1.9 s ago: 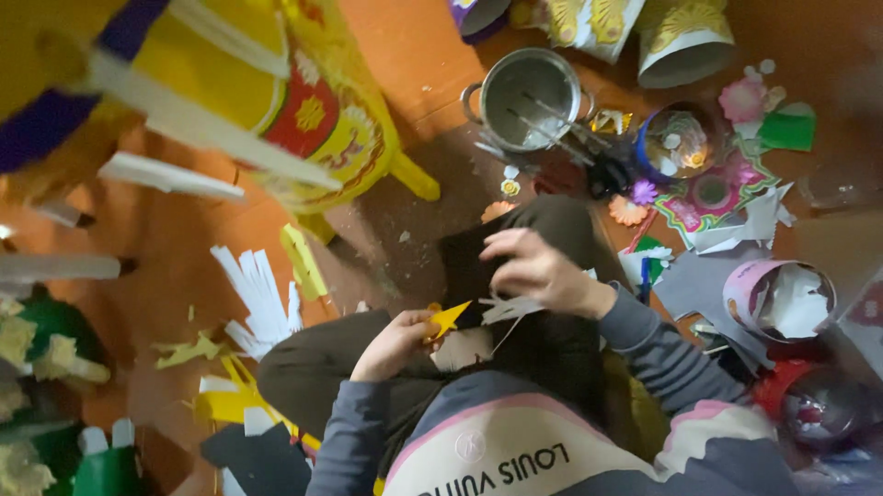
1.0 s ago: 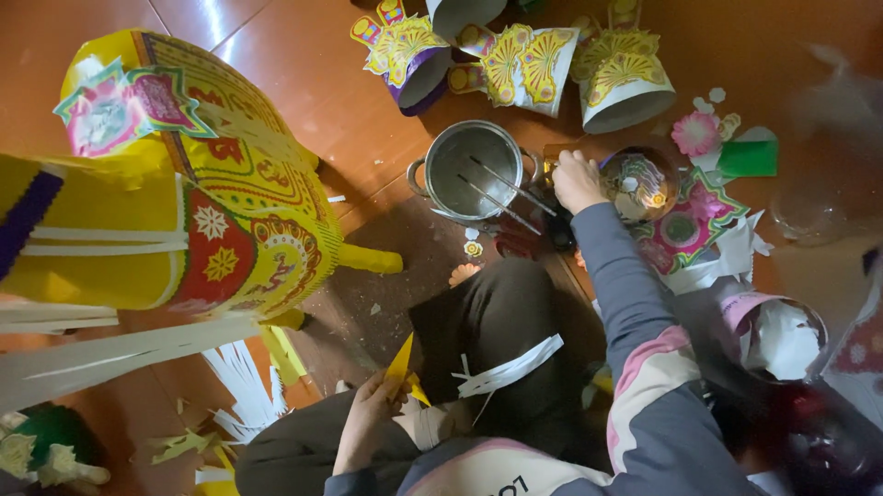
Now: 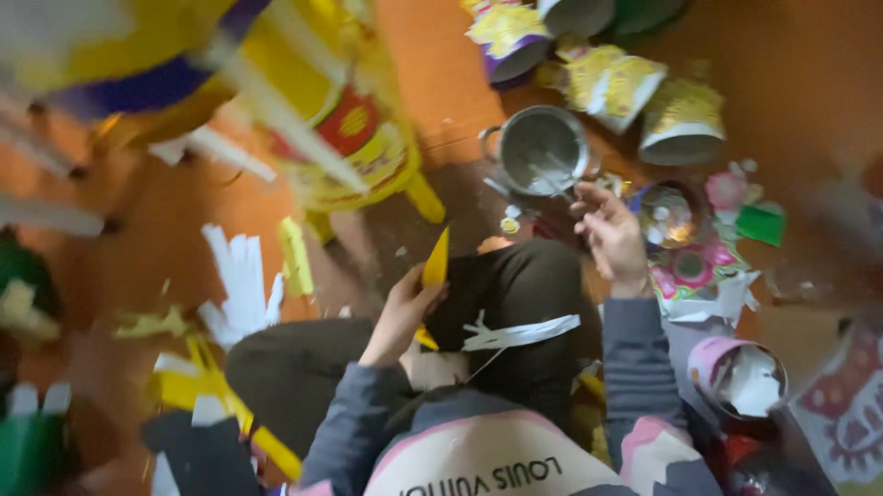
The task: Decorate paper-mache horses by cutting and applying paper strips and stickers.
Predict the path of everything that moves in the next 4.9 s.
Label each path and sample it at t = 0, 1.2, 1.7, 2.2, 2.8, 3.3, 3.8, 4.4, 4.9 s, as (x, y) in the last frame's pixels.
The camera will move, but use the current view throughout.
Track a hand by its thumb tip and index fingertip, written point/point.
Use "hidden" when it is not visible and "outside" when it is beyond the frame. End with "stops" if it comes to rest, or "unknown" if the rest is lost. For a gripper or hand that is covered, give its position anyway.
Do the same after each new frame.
yellow paper horse ear: (437, 262) (426, 281) (431, 287) (431, 291) (419, 288) (421, 290) (405, 289) (401, 289) (363, 252)
yellow paper horse ear: (425, 338) (425, 338) (425, 338) (425, 338) (425, 338) (424, 336) (417, 295) (408, 298) (373, 258)
glue applicator stick: (560, 186) (560, 186) (560, 186) (560, 186) (560, 186) (541, 167) (538, 179) (537, 179) (499, 205)
small gold foil piece: (570, 194) (438, 278) hidden hidden hidden hidden hidden hidden hidden
left hand: (443, 282)/(439, 265) (424, 294)/(429, 289) (426, 304)/(431, 297) (421, 312)/(415, 283) (411, 327)/(420, 323) (419, 326)/(420, 325) (417, 317)/(412, 309) (423, 311)/(420, 311) (385, 265)/(388, 268)
right hand: (582, 219)/(581, 186) (423, 291)/(433, 241) (435, 292)/(442, 246) (446, 283)/(450, 241) (444, 263)/(443, 238) (558, 185)/(561, 187) (561, 212)/(557, 201) (551, 214)/(552, 198) (540, 247)/(532, 228)

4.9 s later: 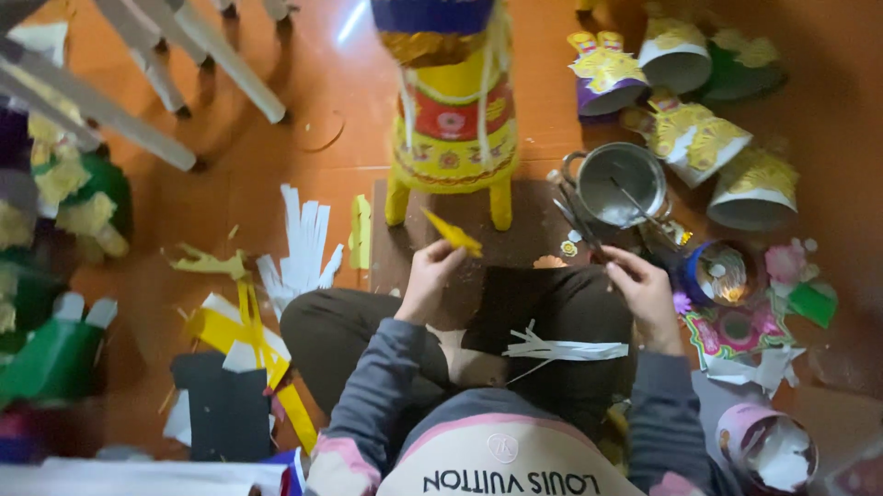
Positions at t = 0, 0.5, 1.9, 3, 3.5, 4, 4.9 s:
yellow paper horse ear: (451, 233) (435, 225) (421, 225) (420, 226) (437, 225) (484, 212) outside
yellow paper horse ear: (459, 240) (442, 231) (411, 222) (427, 235) (445, 232) (487, 220) (99, 63)
glue applicator stick: (579, 220) (510, 265) (495, 270) (491, 286) (615, 202) (621, 234) (621, 234)
left hand: (469, 249)/(469, 253) (454, 240)/(456, 241) (427, 251)/(433, 254) (428, 250)/(435, 254) (450, 249)/(454, 249) (498, 255)/(494, 255) (234, 123)/(184, 84)
right hand: (610, 269)/(606, 250) (557, 300)/(545, 282) (545, 292)/(528, 277) (525, 309)/(507, 305) (626, 233)/(619, 227) (518, 256)/(510, 243) outside

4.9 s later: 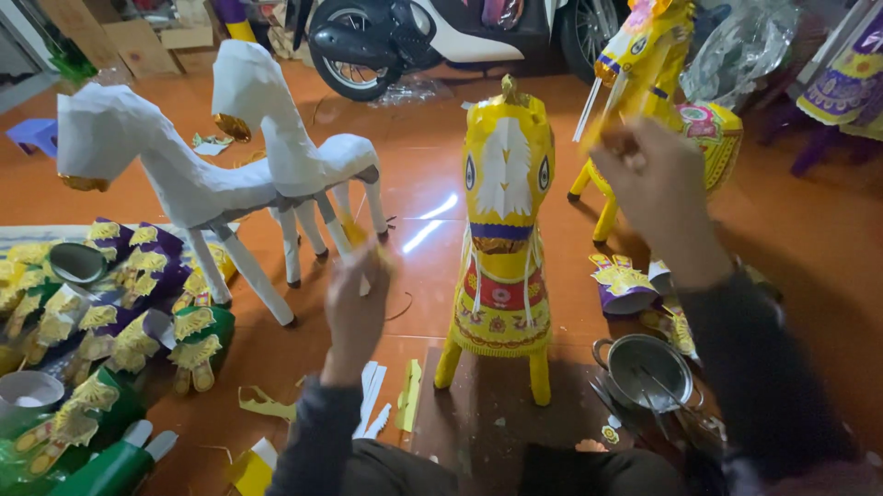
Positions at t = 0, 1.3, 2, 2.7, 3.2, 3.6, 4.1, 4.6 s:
yellow paper horse ear: (602, 127) (573, 78) (581, 76) (570, 82) (566, 80) (572, 79) (568, 79) (572, 72)
yellow paper horse ear: (353, 233) (482, 72) (461, 89) (467, 82) (484, 83) (477, 72) (475, 68) (473, 78)
left hand: (389, 268)/(379, 246) (483, 132)/(517, 87) (486, 140)/(501, 92) (498, 133)/(518, 79) (519, 127)/(514, 71) (489, 123)/(514, 57) (530, 91)/(537, 51) (532, 93)/(565, 21)
right hand: (592, 152)/(604, 148) (570, 147)/(541, 114) (574, 150)/(547, 117) (570, 145)/(548, 126) (557, 140)/(552, 128) (579, 147)/(552, 109) (575, 151)/(547, 118) (594, 136)/(580, 108)

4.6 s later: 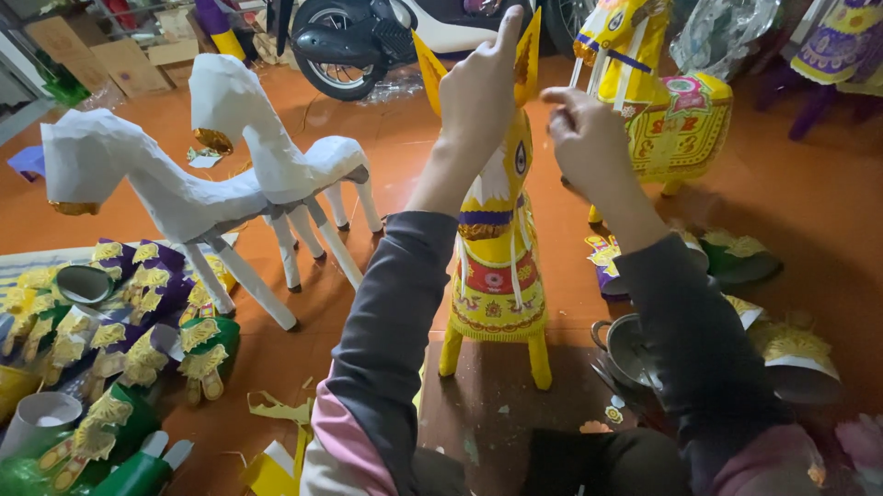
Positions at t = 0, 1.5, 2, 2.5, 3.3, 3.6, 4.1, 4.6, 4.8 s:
glue applicator stick: (653, 385) (653, 385) (653, 385) (653, 385) (653, 385) (653, 385) (653, 385) (643, 367) (645, 364)
orange paper flower: (595, 427) (595, 427) (595, 427) (584, 422) (562, 411) (555, 407) (538, 426) (529, 425) (505, 431)
orange paper flower: hidden hidden hidden hidden hidden (558, 410) (723, 478) outside outside
left hand: (492, 82)/(514, 7) (418, 423)/(415, 403) (433, 423)/(431, 404) (514, 444)/(516, 429) (538, 421)/(537, 413) (554, 423)/(548, 414) (526, 420)/(535, 417) (528, 421)/(524, 398) (506, 427)/(506, 418)
right hand: (553, 121)/(537, 94) (622, 385)/(626, 372) (736, 466)/(743, 469) (595, 412)/(594, 412) (562, 405)/(563, 403) (560, 407)/(556, 389) (734, 481)/outside (647, 396)/(654, 383) (653, 396)/(647, 381)

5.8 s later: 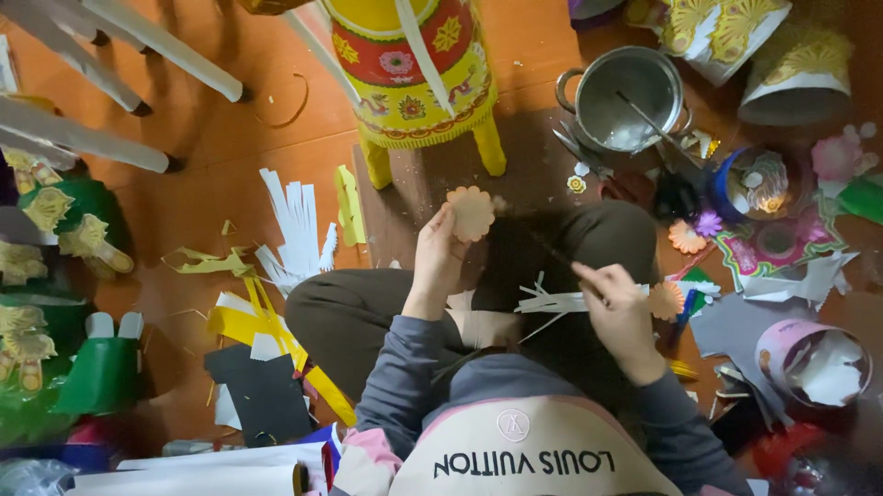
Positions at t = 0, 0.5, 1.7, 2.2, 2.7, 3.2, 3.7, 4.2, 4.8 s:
glue applicator stick: (548, 248) (641, 148) (639, 137) stops
orange paper flower: (469, 214) (479, 218) (466, 233) (469, 235) (458, 237) (473, 237) (496, 233) (480, 248) (487, 249)
small purple paper flower: (708, 222) (708, 222) (708, 222) (704, 223) (710, 226) (730, 219) (565, 232) (477, 257) (485, 260)
left hand: (450, 205)/(464, 200) (462, 207)/(476, 198) (456, 235)/(454, 227) (456, 231)/(459, 224) (441, 234)/(445, 229) (460, 225)/(468, 221) (465, 218)/(494, 212) (443, 233)/(481, 240) (487, 248)/(485, 250)
right hand: (580, 284)/(569, 267) (650, 190)/(653, 175) (712, 225)/(705, 228) (709, 227)/(712, 221) (712, 234)/(714, 232) (739, 234)/(757, 198) (551, 238)/(583, 195) (489, 250)/(498, 205) (485, 257)/(492, 215)

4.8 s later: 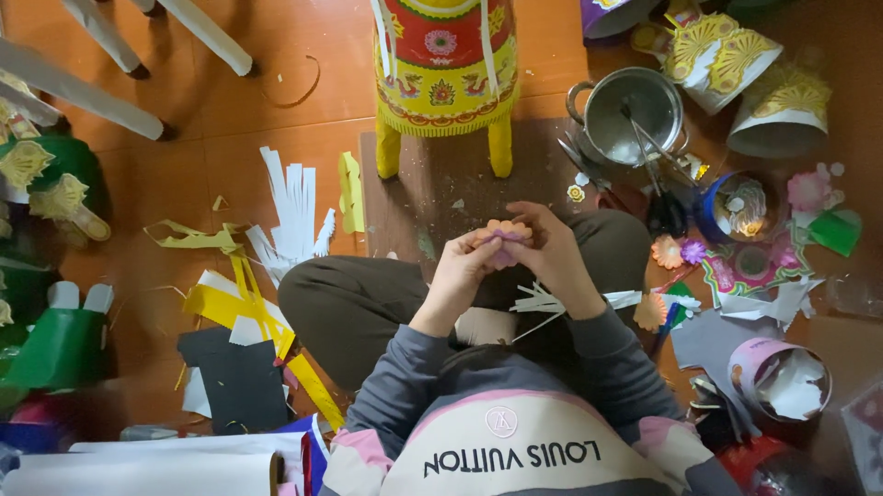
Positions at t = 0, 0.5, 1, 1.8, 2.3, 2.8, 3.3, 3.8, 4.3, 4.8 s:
glue applicator stick: (644, 154) (644, 154) (644, 154) (603, 162) (520, 230) (515, 243) hidden hidden hidden hidden
orange paper flower: (505, 240) (499, 233) (500, 229) (485, 205) (469, 197) (462, 197) (492, 195) (473, 194) (437, 54) outside
small purple paper flower: (504, 249) (497, 240) hidden hidden hidden hidden hidden hidden (440, 66) outside
left hand: (505, 238)/(503, 240) (500, 238)/(494, 226) (489, 213)/(476, 199) (470, 190)/(478, 188) (458, 190)/(463, 177) (445, 191)/(453, 180) (471, 180)/(483, 175) (412, 195)/(435, 99) (433, 87)/(413, 73) outside
right hand: (502, 247)/(512, 207) (513, 232)/(517, 216) (502, 235)/(507, 222) (623, 203)/(611, 185) (570, 261)/(553, 244) (564, 272)/(551, 254) (636, 162)/(646, 121) (496, 193)/(485, 124) (462, 115)/(462, 63) outside

